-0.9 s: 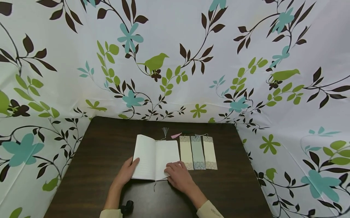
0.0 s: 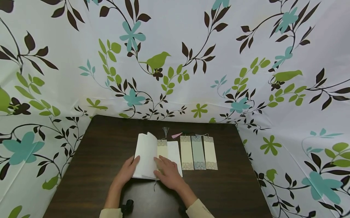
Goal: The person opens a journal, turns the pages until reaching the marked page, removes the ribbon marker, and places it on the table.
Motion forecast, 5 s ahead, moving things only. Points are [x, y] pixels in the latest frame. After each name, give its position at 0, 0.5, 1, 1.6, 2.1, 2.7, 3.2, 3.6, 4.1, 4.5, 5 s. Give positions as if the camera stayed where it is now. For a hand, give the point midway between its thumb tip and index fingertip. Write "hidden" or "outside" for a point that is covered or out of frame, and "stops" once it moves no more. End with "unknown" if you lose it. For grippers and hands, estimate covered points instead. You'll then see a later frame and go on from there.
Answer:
black journal with white pages: [156, 159] [156, 158] [156, 158] [155, 159] [155, 158] [156, 159] [156, 158] [156, 158] [156, 158] [159, 157] [168, 158]
cream bookmark with gray tassel: [162, 153] [162, 153] [162, 158] [161, 157] [163, 156] [199, 146] [223, 151] [222, 154] stops
left hand: [136, 157] [137, 158] [137, 158] [136, 158] [136, 157] [135, 157] [134, 155] [135, 155] [135, 154] [141, 150] [159, 149]
right hand: [152, 166] [151, 164] [160, 154] [165, 151] [165, 154] [203, 144] [229, 149] [229, 154] [229, 154] [225, 152] [218, 151]

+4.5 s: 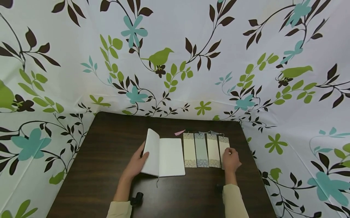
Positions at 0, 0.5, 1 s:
black journal with white pages: [161, 155] [171, 156] [171, 155]
left hand: [144, 147] [161, 146] [177, 159]
right hand: [228, 151] [222, 149] [215, 149]

